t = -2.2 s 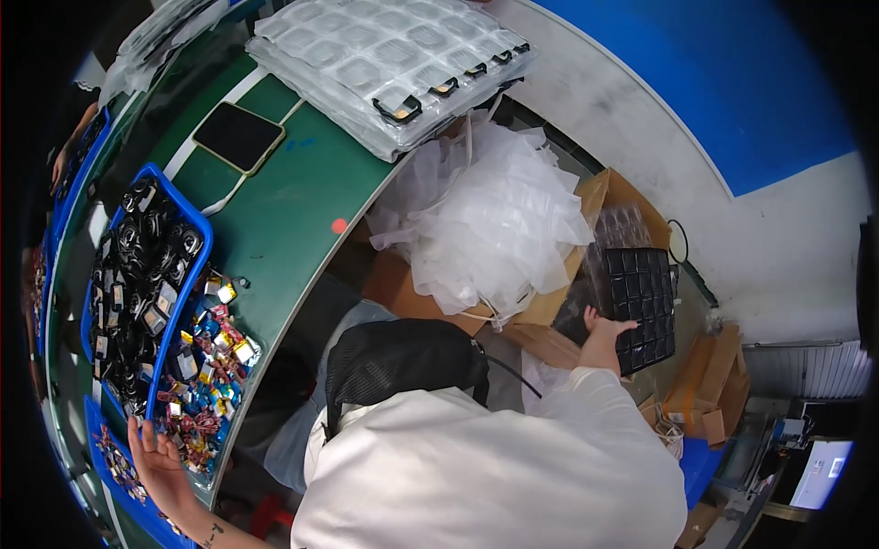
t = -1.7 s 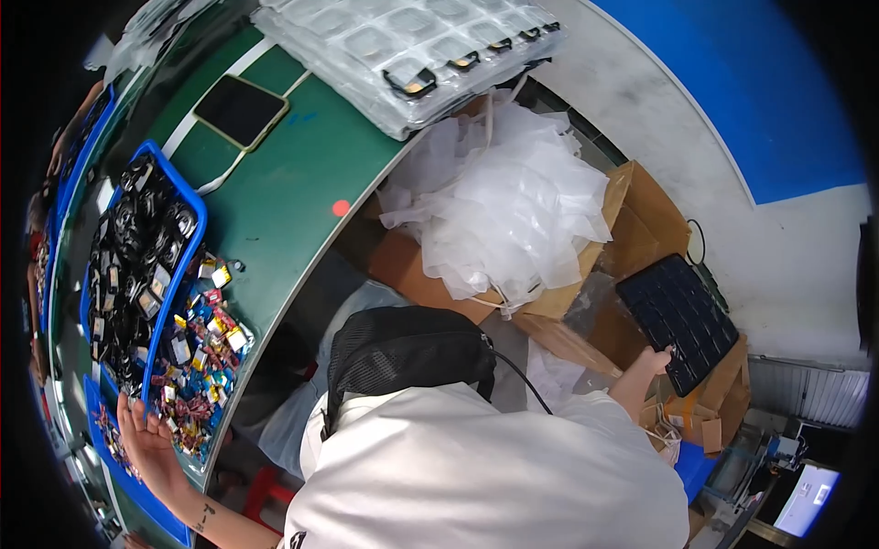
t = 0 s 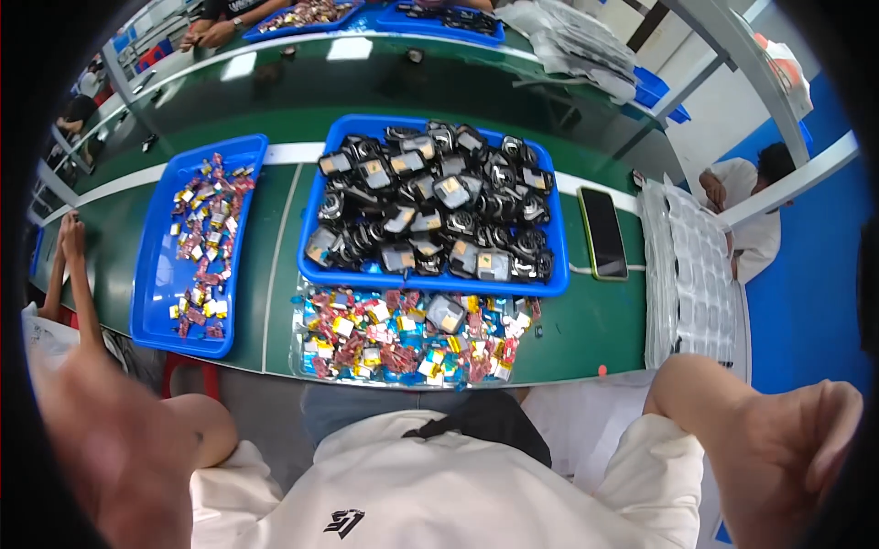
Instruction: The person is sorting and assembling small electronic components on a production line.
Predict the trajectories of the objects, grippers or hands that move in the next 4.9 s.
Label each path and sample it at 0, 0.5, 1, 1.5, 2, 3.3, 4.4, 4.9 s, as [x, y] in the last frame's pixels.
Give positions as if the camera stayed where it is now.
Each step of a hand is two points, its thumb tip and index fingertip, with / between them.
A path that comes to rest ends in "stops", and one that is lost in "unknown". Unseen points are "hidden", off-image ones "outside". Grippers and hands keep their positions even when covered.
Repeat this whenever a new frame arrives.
blue tray of circuit boards: [200, 247] [200, 247] [200, 247] [200, 247] [200, 247] [194, 226] [196, 214] [196, 214]
red circuit board with battery: hidden hidden [465, 177] [474, 166] [485, 175] [503, 156] [463, 167] [438, 144]
left hand: [97, 435]/[137, 384] [382, 309]/[375, 304] [440, 190]/[442, 167] [463, 169]/[454, 154] [459, 167]/[455, 184] [233, 282]/[222, 273] [437, 158]/[439, 170] [428, 160]/[420, 138]

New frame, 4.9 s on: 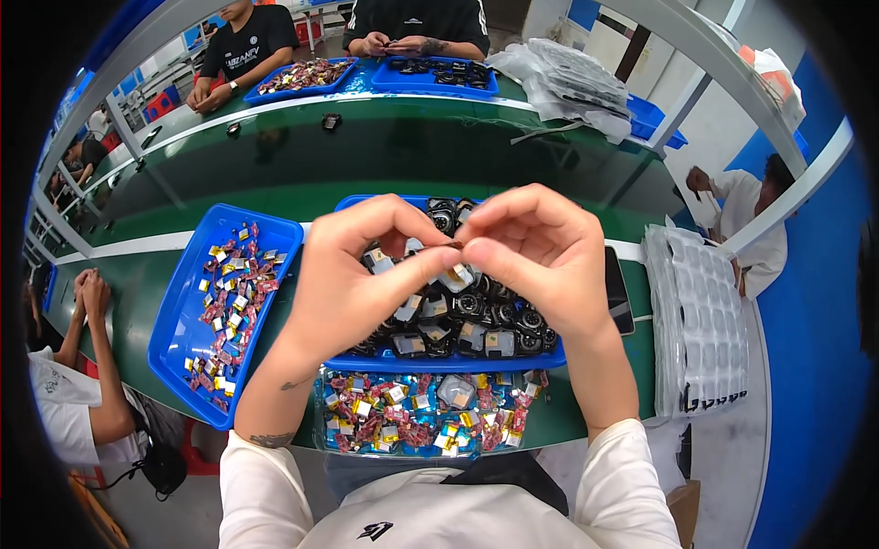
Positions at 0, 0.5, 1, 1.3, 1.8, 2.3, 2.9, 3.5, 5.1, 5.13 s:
red circuit board with battery: [452, 253] [404, 254] [392, 262] [395, 254] [401, 255] [369, 232] [372, 230] [399, 239] [431, 197] [409, 185]
black smartwatch case: hidden hidden hidden hidden hidden hidden hidden [450, 231] [441, 197] [418, 187]
left hand: [443, 265]/[435, 245] [450, 256]/[448, 248] [455, 248]/[457, 249] [447, 239]/[441, 240] [452, 236]/[451, 234] [412, 218]/[411, 228] [423, 212]/[419, 216] [427, 227]/[425, 224] [406, 189]/[404, 190] [393, 180]/[390, 182]
right hand: [475, 247]/[480, 220] [490, 247]/[490, 214] [490, 230]/[490, 212] [481, 228]/[475, 219] [483, 229]/[479, 232] [439, 356]/[423, 351] [417, 312]/[420, 287] [441, 244]/[440, 209] [464, 218]/[471, 197] [463, 216]/[470, 193]

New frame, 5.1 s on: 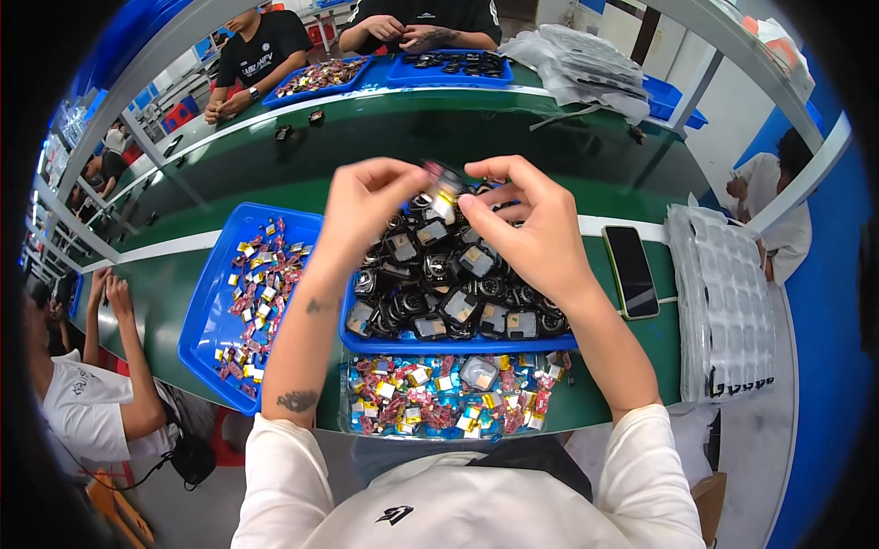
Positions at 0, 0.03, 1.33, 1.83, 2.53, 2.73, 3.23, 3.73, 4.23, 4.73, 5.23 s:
red circuit board with battery: [438, 181] [419, 172] [260, 203] stops
black smartwatch case: [448, 180] [427, 173] [266, 199] stops
red circuit board with battery: hidden hidden hidden hidden hidden [436, 285] [458, 234] [463, 260] [406, 210] [420, 221] [416, 224]
left hand: [418, 177]/[417, 178] [405, 169]/[403, 172] [293, 255]/[269, 246] [275, 280]/[273, 249] [388, 333]/[385, 327] [432, 265]/[431, 264] [466, 234]/[453, 189] [468, 276]/[464, 179] [441, 209]/[435, 204] [436, 224]/[438, 203] [458, 233]/[452, 233]
right hand: [472, 199]/[478, 178] [471, 198]/[477, 175] [484, 204]/[488, 191] [469, 219]/[474, 210] [444, 294]/[441, 276] [442, 291]/[443, 269] [487, 238]/[477, 210] [483, 246]/[474, 210] [473, 228]/[475, 188] [474, 213]/[471, 205] [481, 209]/[482, 233]

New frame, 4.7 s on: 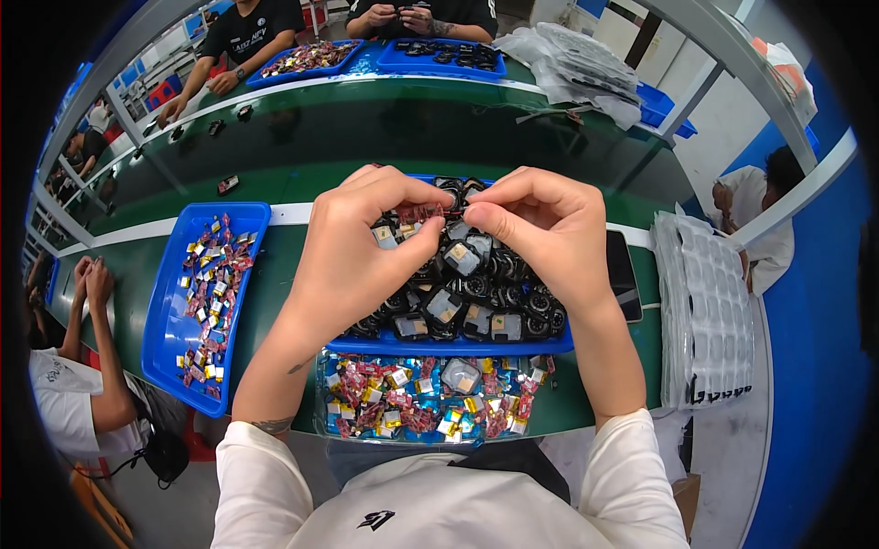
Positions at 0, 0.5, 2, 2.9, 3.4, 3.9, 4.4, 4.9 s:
red circuit board with battery: [416, 214] [414, 217] [416, 233] [454, 203] [467, 212] [478, 193] [568, 154] [599, 177]
black smartwatch case: hidden hidden [453, 210] [472, 200] [482, 200] [497, 192] [569, 149] [605, 177]
left hand: [432, 219]/[436, 196] [458, 231]/[450, 230] [438, 212]/[436, 215] [446, 205]/[443, 200] [458, 221]/[455, 215] [466, 201]/[466, 195] [511, 161]/[494, 162] [450, 148]/[429, 153]
right hand: [476, 210]/[472, 201] [487, 207]/[484, 232] [455, 223]/[445, 195] [492, 189]/[482, 174] [480, 200]/[489, 183] [487, 197]/[485, 178] [632, 140]/[628, 127] [791, 241]/[770, 158]

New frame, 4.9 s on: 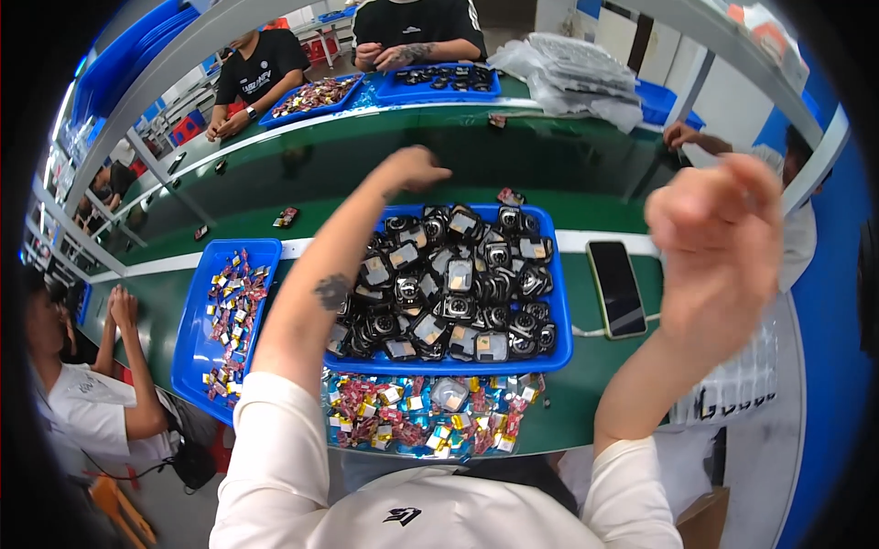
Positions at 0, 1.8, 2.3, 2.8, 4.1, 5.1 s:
black smartwatch case with gray interior: [449, 394] [454, 390] [449, 395] [475, 309] hidden hidden
left hand: [449, 174]/[431, 180] [439, 407]/[446, 394] [430, 411]/[441, 400] [447, 301]/[452, 292] [443, 372]/[441, 367] [438, 306]/[445, 273]
right hand: [764, 231]/[723, 130] [802, 254]/[781, 204] [718, 185]/[667, 164] [504, 287]/[489, 245] [469, 287]/[466, 257] [465, 279]/[478, 276]

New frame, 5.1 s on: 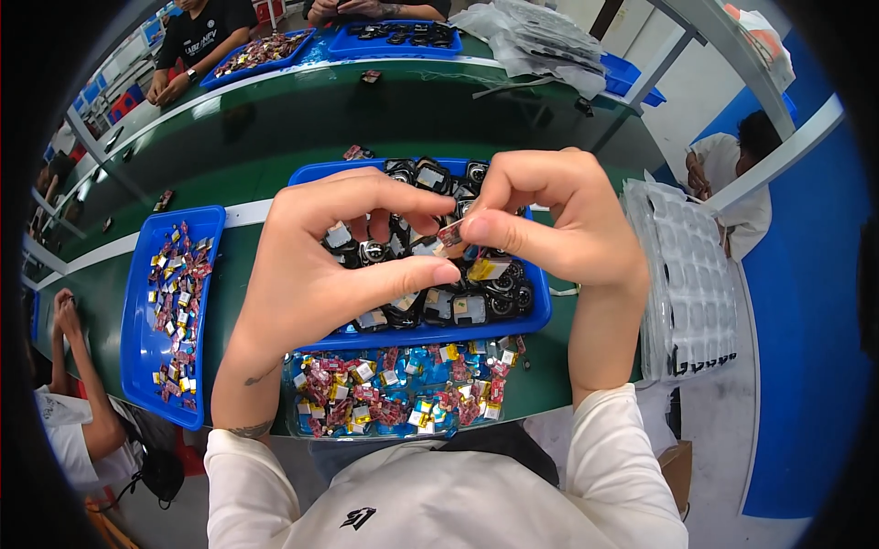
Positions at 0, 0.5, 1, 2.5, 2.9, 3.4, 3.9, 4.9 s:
red circuit board with battery: [456, 233] [412, 225] [384, 205] [368, 195] [356, 195] [357, 201] [350, 195] [406, 173]
black smartwatch case: hidden hidden hidden hidden [428, 252] [408, 189] [401, 184] [431, 166]
left hand: [427, 269]/[435, 229] [412, 239]/[413, 211] [421, 222]/[416, 214] [394, 196]/[393, 207] [399, 196]/[395, 201] [390, 194]/[386, 197] [383, 185]/[381, 182] [392, 185]/[386, 178]
right hand: [468, 236]/[476, 232] [453, 203]/[445, 184] [463, 205]/[446, 194] [460, 164]/[467, 153] [434, 235]/[440, 222] [410, 204]/[402, 180] [404, 192]/[391, 174] [426, 161]/[420, 143]

